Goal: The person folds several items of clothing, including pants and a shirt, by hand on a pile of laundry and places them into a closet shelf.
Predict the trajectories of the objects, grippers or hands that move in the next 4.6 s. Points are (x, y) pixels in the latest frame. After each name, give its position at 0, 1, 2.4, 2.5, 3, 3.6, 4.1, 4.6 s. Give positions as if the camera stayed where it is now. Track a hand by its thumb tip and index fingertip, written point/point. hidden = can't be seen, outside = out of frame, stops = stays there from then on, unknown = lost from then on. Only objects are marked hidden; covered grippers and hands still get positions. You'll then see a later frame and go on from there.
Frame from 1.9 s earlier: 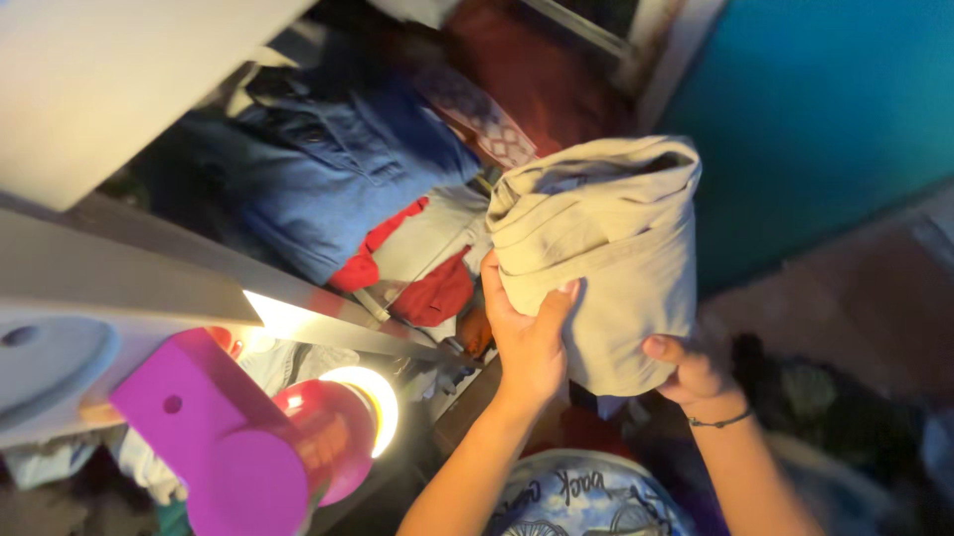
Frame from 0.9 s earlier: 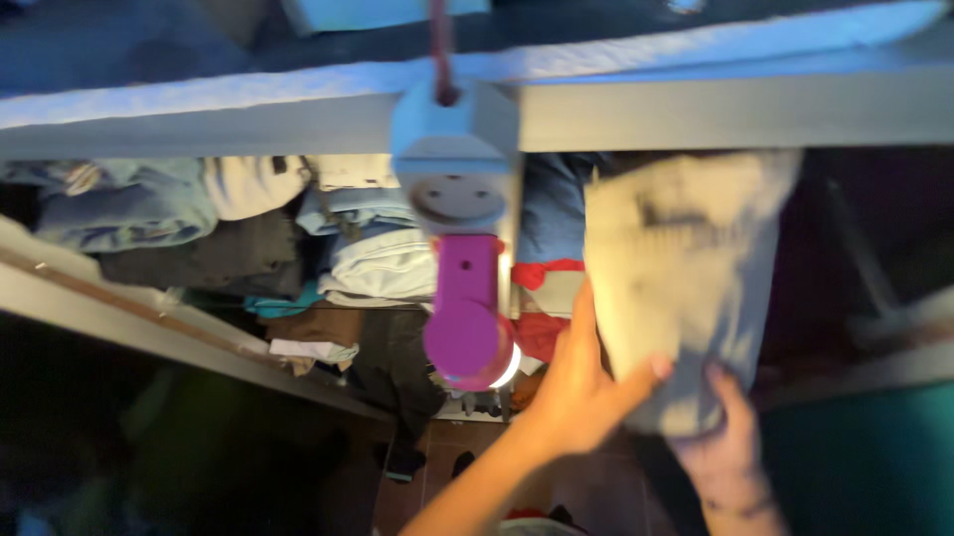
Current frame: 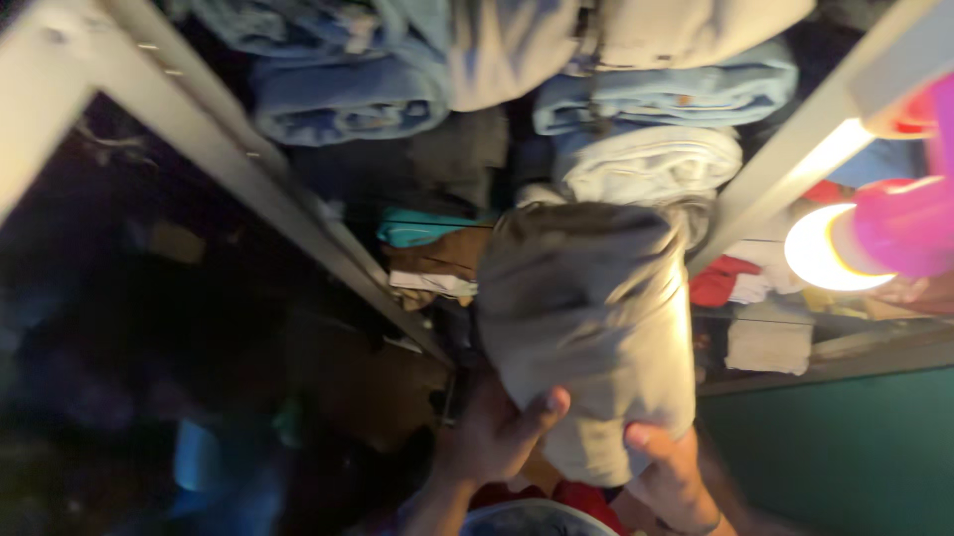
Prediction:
folded khaki pants: (589, 331) (406, 59) (498, 75) (547, 55) (547, 55) hidden hidden hidden
left hand: (558, 397)/(550, 341) (465, 117)/(462, 58) (464, 98)/(453, 69) (487, 196)/(476, 162) (749, 518)/outside outside outside outside
right hand: (639, 430)/(613, 369) outside outside (465, 57)/(480, 14) (768, 520)/(753, 475) outside outside outside

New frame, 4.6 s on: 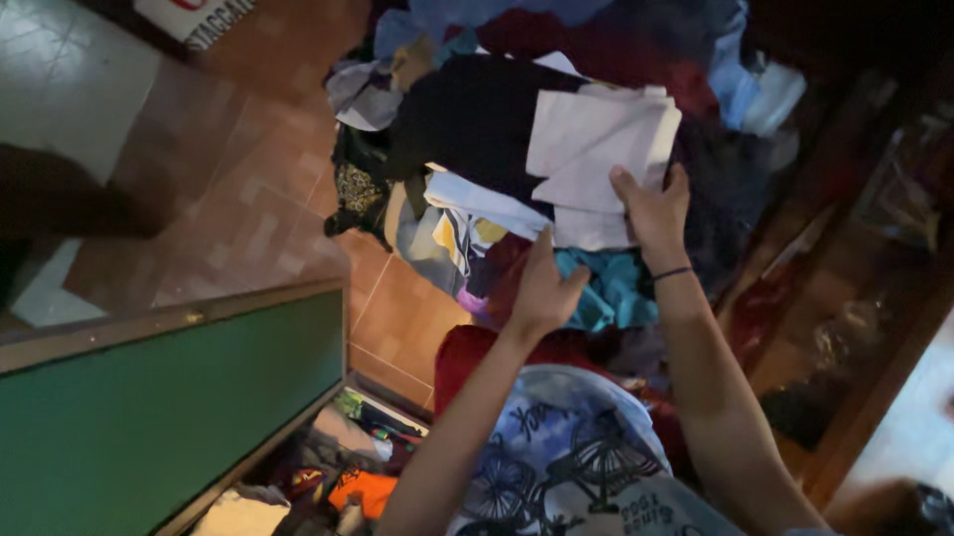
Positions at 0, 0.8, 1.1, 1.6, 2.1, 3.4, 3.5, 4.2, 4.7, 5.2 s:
folded cream pants: (601, 161) (607, 177) (478, 342) outside (442, 508) outside outside outside outside outside
left hand: (584, 270)/(546, 227) (570, 252)/(546, 230) (452, 308)/(487, 268) (402, 492)/(426, 438) (406, 533)/(416, 485) outside outside outside outside outside
right hand: (620, 177)/(664, 165) (611, 213)/(629, 205) (526, 380)/(544, 354) outside (410, 482)/(417, 473) outside/(358, 526) outside outside outside outside

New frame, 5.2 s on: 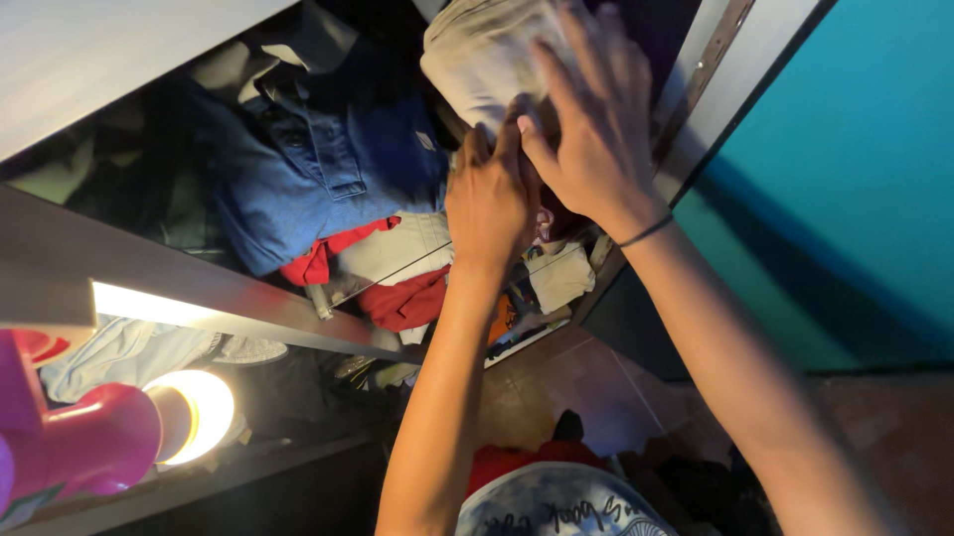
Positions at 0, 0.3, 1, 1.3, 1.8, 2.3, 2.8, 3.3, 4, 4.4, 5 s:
folded cream pants: (499, 63) (555, 257) stops
left hand: (532, 141)/(514, 83) (530, 226)/(521, 177) outside outside outside outside outside (608, 468)/(618, 475) outside/(552, 531) (556, 527)/(554, 534) (581, 453)/(563, 457)
right hand: (533, 107)/(553, 42) (559, 155)/(573, 116) outside outside outside outside outside outside outside outside outside

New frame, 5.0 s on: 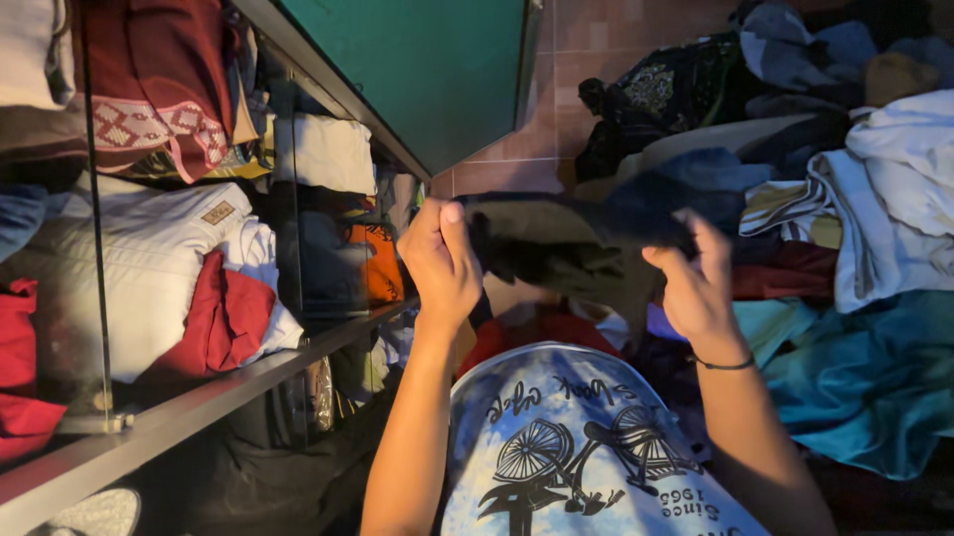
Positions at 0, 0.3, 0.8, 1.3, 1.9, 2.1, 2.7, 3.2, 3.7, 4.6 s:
black long-sleeved shirt: (566, 246) (578, 222) (567, 222) (499, 236) (503, 290) (506, 273) (546, 228) (523, 248) (526, 210) (516, 246)
left hand: (451, 201)/(456, 225) (471, 180)/(452, 184) (479, 167)/(467, 196) (531, 240)/(512, 249) (473, 348)/(482, 297) (447, 262)/(434, 263) (386, 201)/(382, 176) (248, 227)/(244, 252) (546, 229)/(539, 246) (549, 283)/(537, 303)
right hand: (649, 252)/(653, 227) (662, 223)/(672, 214) (653, 228)/(687, 193) (552, 286)/(562, 233) (540, 275)/(531, 256) (584, 236)/(584, 225) (687, 204)/(691, 186) (782, 276)/(767, 246) (556, 232)/(557, 223) (563, 286)/(568, 269)

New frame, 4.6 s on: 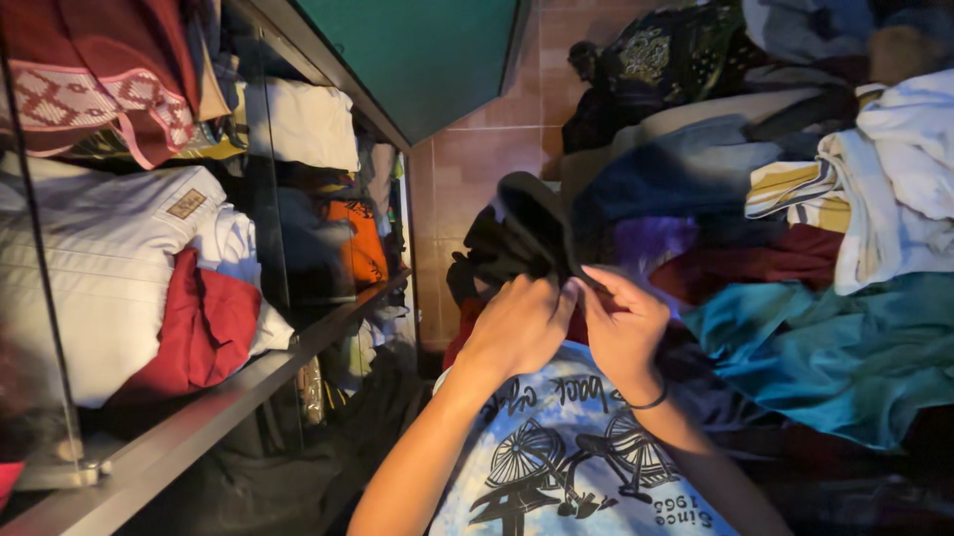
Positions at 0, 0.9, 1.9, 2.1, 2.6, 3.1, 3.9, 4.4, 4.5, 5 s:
black long-sleeved shirt: (529, 238) (626, 245) (476, 260) (483, 269) (500, 264) (518, 314) (618, 272) (948, 30) outside outside
left hand: (573, 283)/(555, 301) (655, 269)/(623, 216) (399, 209)/(367, 211) (402, 236)/(368, 253) (382, 265)/(348, 284) (430, 303)/(402, 305) (561, 261)/(533, 250) outside unknown
right hand: (580, 282)/(587, 264) (657, 243)/(650, 231) (536, 244)/(541, 246) (555, 259)/(561, 243) (634, 219)/(630, 203) (634, 330)/(611, 289) (683, 266)/(694, 238) outside outside outside

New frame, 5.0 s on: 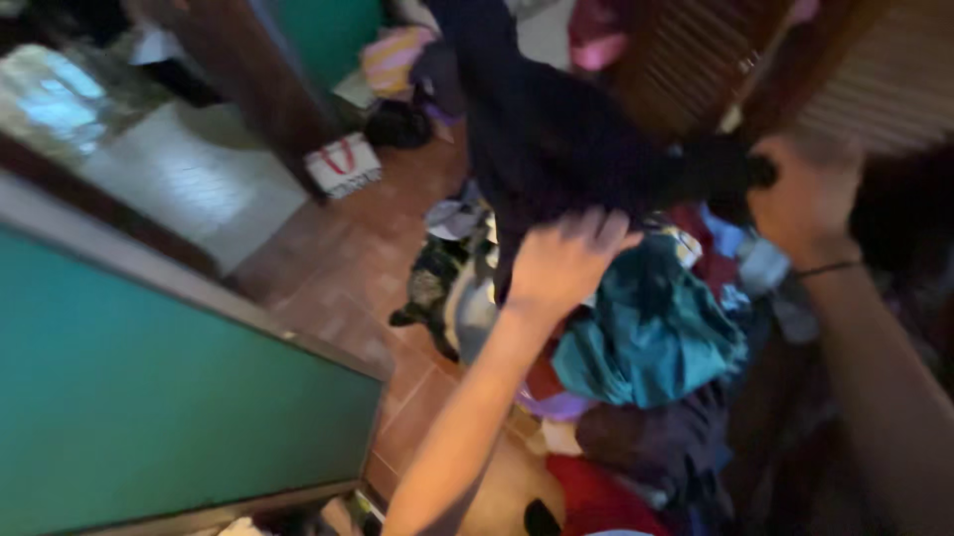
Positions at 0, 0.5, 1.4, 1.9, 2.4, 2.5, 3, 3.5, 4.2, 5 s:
black long-sleeved shirt: (559, 149) (589, 242) (591, 257) (585, 247) (573, 203) (572, 204) (578, 219) (572, 222) (574, 198) (584, 193)
left hand: (637, 238)/(605, 235) (630, 372)/(611, 359) (681, 330)/(689, 325) (662, 301)/(655, 290) (551, 233)/(520, 214) (545, 221)/(512, 208) (552, 192)/(546, 191) (586, 185)/(573, 168) (558, 194)/(529, 177) (611, 225)/(620, 184)
right hand: (758, 182)/(758, 162) (740, 325)/(731, 300) (844, 308)/(856, 312) (751, 310)/(751, 286) (557, 232)/(570, 218) (559, 226)/(569, 217) (664, 226)/(660, 232) (627, 211)/(645, 206) (622, 190)/(639, 181) (720, 175)/(769, 148)

